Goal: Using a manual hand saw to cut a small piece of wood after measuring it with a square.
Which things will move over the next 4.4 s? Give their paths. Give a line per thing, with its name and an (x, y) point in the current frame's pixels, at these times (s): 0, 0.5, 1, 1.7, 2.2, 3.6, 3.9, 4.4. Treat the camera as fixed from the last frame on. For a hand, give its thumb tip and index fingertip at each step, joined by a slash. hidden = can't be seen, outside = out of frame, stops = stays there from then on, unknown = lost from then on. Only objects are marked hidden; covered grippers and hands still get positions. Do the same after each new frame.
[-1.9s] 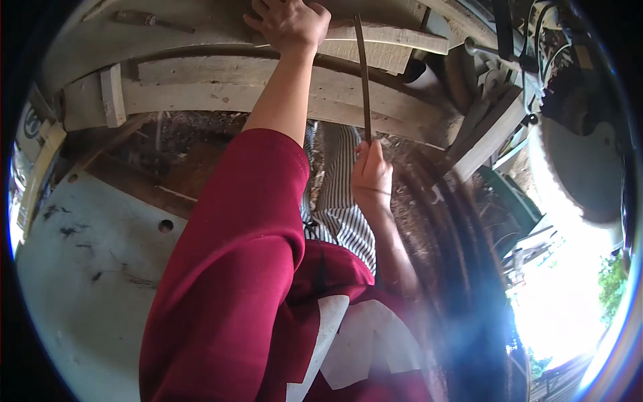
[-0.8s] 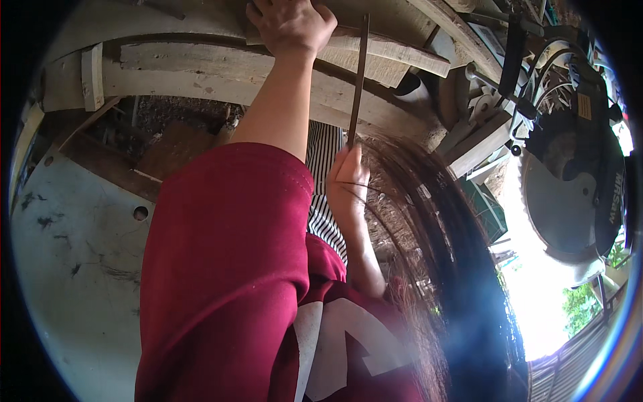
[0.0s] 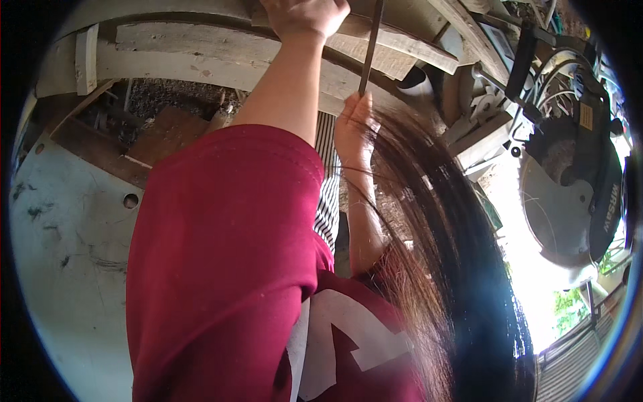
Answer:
thin hand saw blade: (374, 38) (371, 58) (352, 71) (358, 61) (368, 39) (371, 34) (357, 65) (361, 45)
right hand: (351, 95)/(354, 101) (346, 115)/(345, 117) (330, 129)/(332, 131) (333, 110)/(343, 106) (342, 89)/(345, 90) (347, 80)/(345, 85) (333, 119)/(336, 117) (339, 95)/(340, 99)

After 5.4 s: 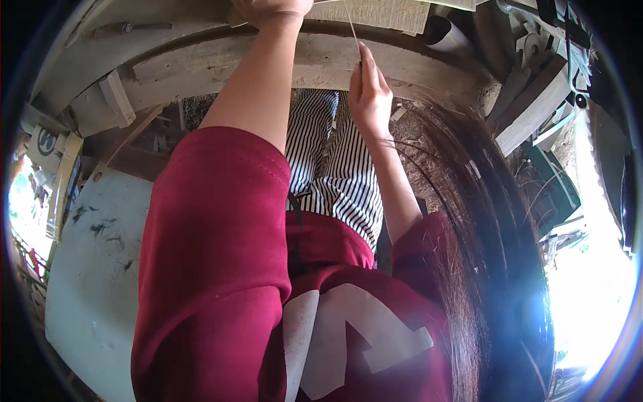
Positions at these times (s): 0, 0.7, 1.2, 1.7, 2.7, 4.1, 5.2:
thin hand saw blade: (351, 20) (360, 20) (359, 29) (350, 31) (339, 45) (334, 9) (336, 9)
narrow wooden plank: (347, 1) (326, 3) outside outside outside outside outside
right hand: (358, 69)/(364, 45) (356, 60)/(359, 72) (366, 85)/(368, 94) (357, 89)/(360, 99) (343, 116)/(344, 127) (345, 50)/(353, 61) (355, 62)/(361, 76)

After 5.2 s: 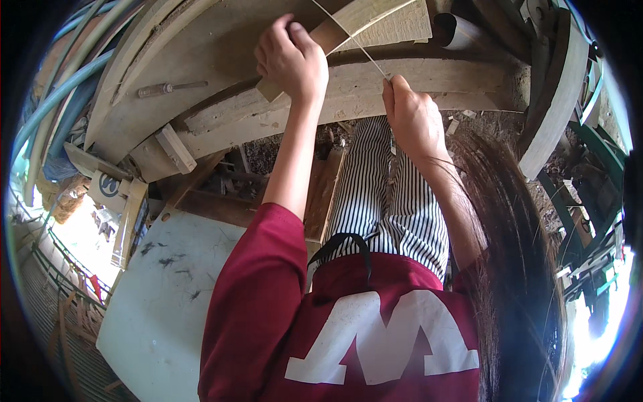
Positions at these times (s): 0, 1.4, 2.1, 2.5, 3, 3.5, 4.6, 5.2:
thin hand saw blade: (352, 38) (375, 35) (386, 52) (384, 59) (391, 53) (391, 58) (357, 15) (378, 45)
left hand: (306, 29)/(299, 21) (294, 28)/(255, 14) (278, 38)/(253, 28) (275, 36)/(252, 29) (278, 33)/(256, 28) (280, 30)/(252, 20) (290, 22)/(262, 17) (288, 32)/(259, 18)
right hand: (386, 86)/(397, 99) (403, 103)/(408, 114) (418, 130)/(423, 135) (416, 118)/(421, 128) (416, 106)/(426, 116) (418, 116)/(424, 120) (430, 120)/(435, 127) (400, 98)/(410, 107)

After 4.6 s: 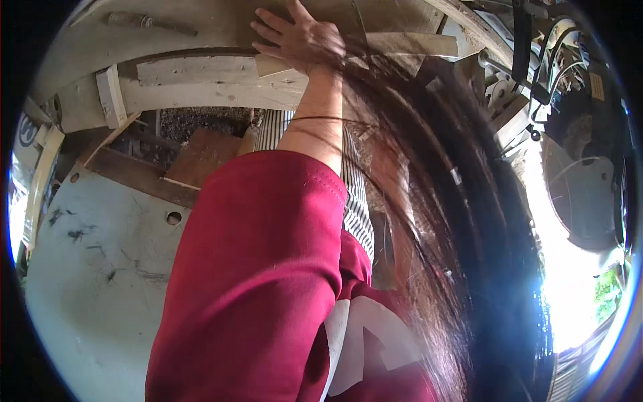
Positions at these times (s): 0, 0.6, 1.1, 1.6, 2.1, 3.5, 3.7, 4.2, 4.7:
thin hand saw blade: (363, 35) (365, 66) (357, 61) (358, 62) (358, 60) (371, 84) (360, 81) (351, 60) (348, 64)
left hand: (310, 14)/outside (303, 21)/outside (296, 18)/outside (302, 20)/outside (304, 17)/outside (305, 7)/outside (314, 27)/(309, 2) (298, 26)/outside (303, 23)/outside
right hand: (381, 136)/(381, 141) (364, 113)/(366, 120) (358, 108)/(358, 116) (356, 105)/(355, 110) (358, 101)/(359, 104) (369, 134)/(367, 139) (366, 136)/(364, 138) (354, 111)/(356, 114) (350, 108)/(351, 121)

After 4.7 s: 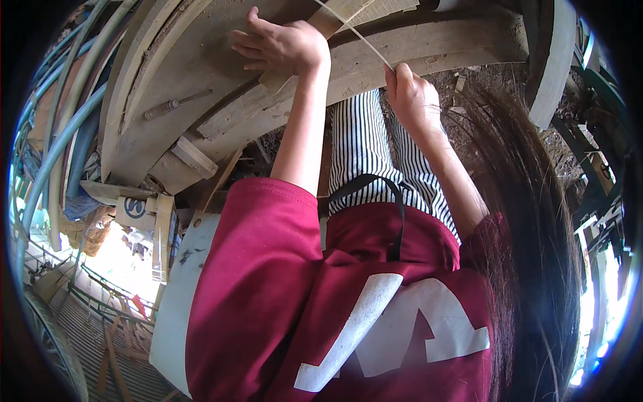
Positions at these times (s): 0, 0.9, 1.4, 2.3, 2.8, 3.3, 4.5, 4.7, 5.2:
thin hand saw blade: (354, 30) (361, 33) (361, 34) (360, 35) (370, 34) (373, 40) (363, 25) (377, 47) (376, 45)
left hand: (283, 27)/(250, 17) (281, 20)/(253, 15) (279, 29)/(255, 25) (272, 25)/(257, 23) (270, 24)/(254, 23) (273, 24)/(251, 23) (282, 26)/(255, 23) (272, 30)/(245, 30) (271, 28)/(247, 27)

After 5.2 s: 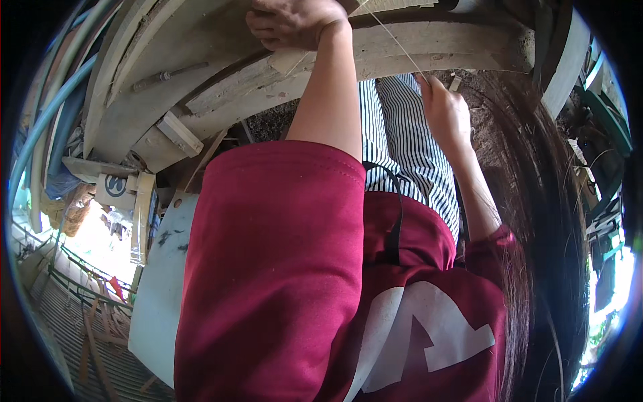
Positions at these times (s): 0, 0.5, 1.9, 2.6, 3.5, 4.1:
thin hand saw blade: (389, 34) (399, 31) (395, 5) (382, 9) (397, 34) (406, 21)
narrow wooden plank: (355, 5) (359, 5) outside (366, 0) (360, 4) (375, 5)
right hand: (417, 75)/(424, 87) (421, 60)/(429, 71) (408, 39)/(411, 47) (397, 38)/(411, 53) (431, 86)/(434, 97) (417, 56)/(426, 69)

